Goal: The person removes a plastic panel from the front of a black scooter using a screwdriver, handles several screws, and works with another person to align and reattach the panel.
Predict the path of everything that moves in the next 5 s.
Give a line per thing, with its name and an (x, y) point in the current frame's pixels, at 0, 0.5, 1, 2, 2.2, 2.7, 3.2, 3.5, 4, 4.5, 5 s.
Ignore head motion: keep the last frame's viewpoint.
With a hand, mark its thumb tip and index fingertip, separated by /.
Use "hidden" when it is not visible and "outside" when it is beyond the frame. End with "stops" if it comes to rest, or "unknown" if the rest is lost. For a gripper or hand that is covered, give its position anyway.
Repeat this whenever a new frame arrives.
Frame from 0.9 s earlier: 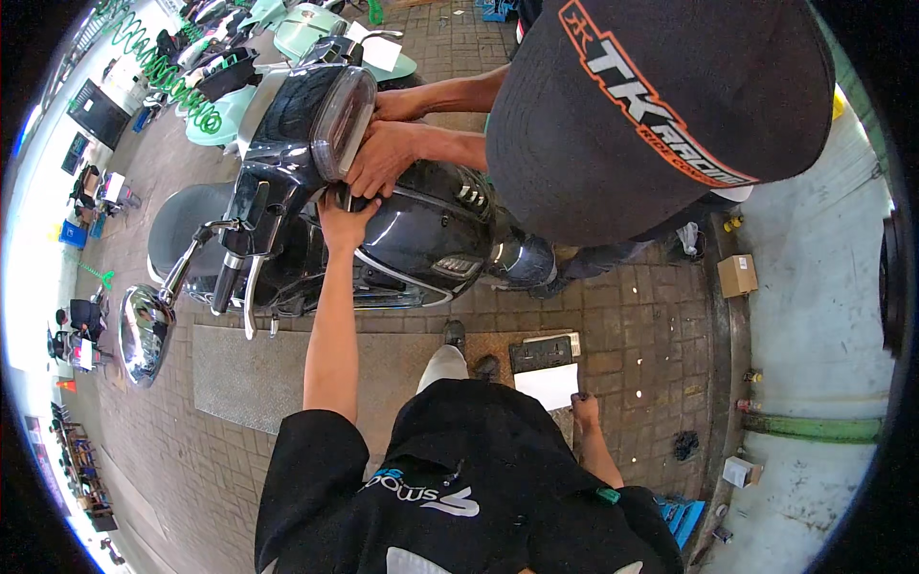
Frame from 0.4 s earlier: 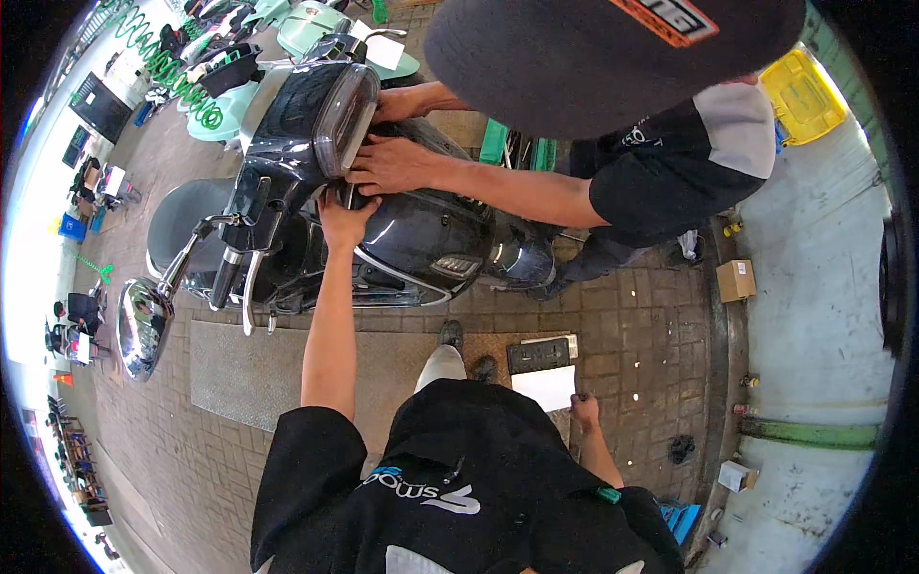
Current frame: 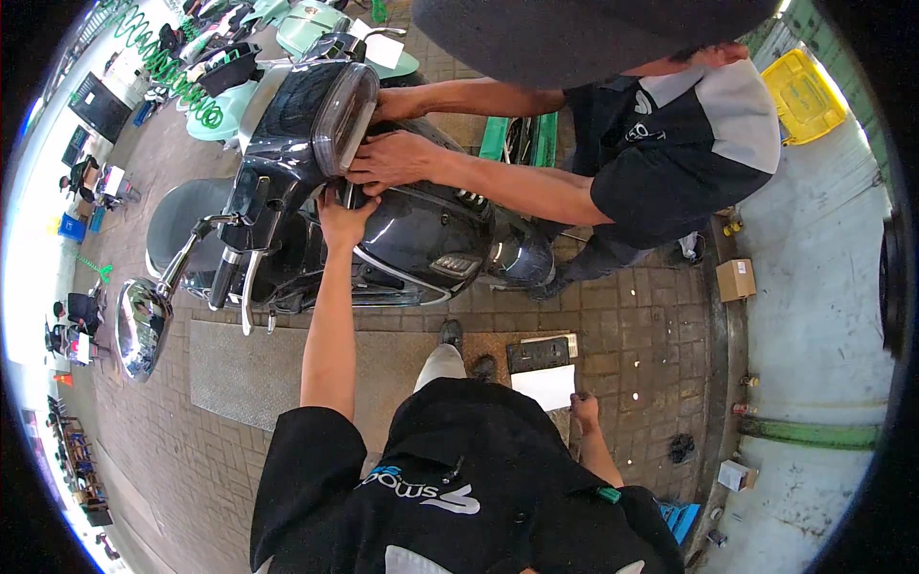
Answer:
small dark-handled screwdriver: (582, 396) (582, 398) (582, 399) (586, 400) (585, 400) (585, 404) (583, 402) (583, 405) (573, 413) (558, 446) (556, 442)
left hand: (375, 200)/(336, 182) (379, 199)/(338, 179) (376, 201)/(336, 180) (379, 200)/(340, 179) (380, 200)/(342, 181) (382, 200)/(347, 197) (378, 203)/(340, 196) (381, 202)/(345, 195) (383, 202)/(338, 194) stops
right hand: (572, 396)/(575, 396) (573, 397)/(576, 398) (571, 396)/(574, 398) (574, 399)/(575, 399) (576, 398)/(576, 398) (574, 402)/(575, 401) (574, 402)/(576, 400) (574, 403)/(574, 402) (566, 410)/(565, 412) (547, 442)/(547, 442) (545, 440)/(545, 442)

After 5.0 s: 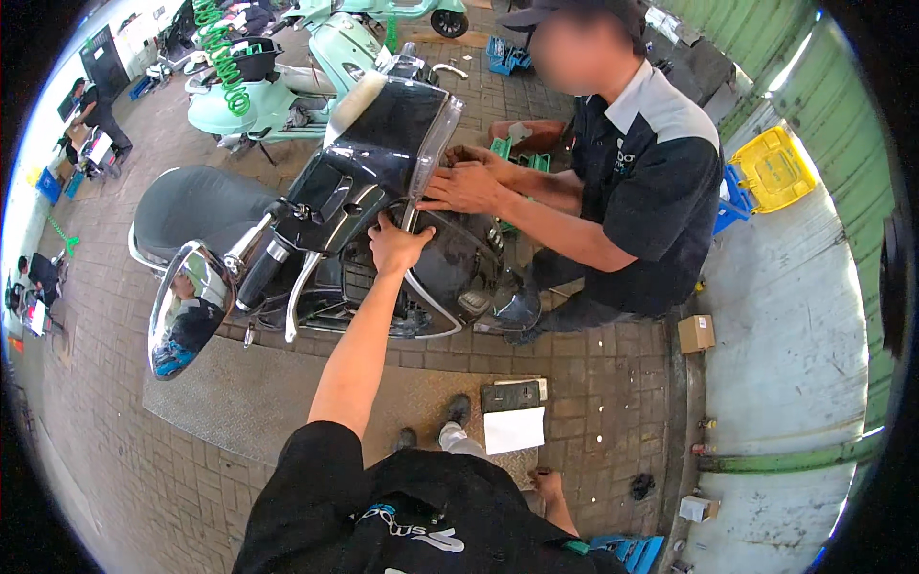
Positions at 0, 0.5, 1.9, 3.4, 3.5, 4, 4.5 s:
small dark-handled screwdriver: (543, 472) (553, 457) (579, 424) (536, 162) (517, 152) (518, 137) (513, 82)
left hand: (431, 233)/(375, 213) (427, 232)/(375, 211) (399, 235)/(358, 220) (355, 359)/(343, 382) (374, 363)/(360, 386) (388, 149)/(378, 156) (430, 94)/(428, 106)
right hand: (532, 470)/(532, 472) (541, 456)/(542, 458) (571, 419)/(572, 420) (535, 165)/(535, 164) (517, 155)/(518, 155) (517, 136)/(519, 139) (506, 82)/(507, 85)

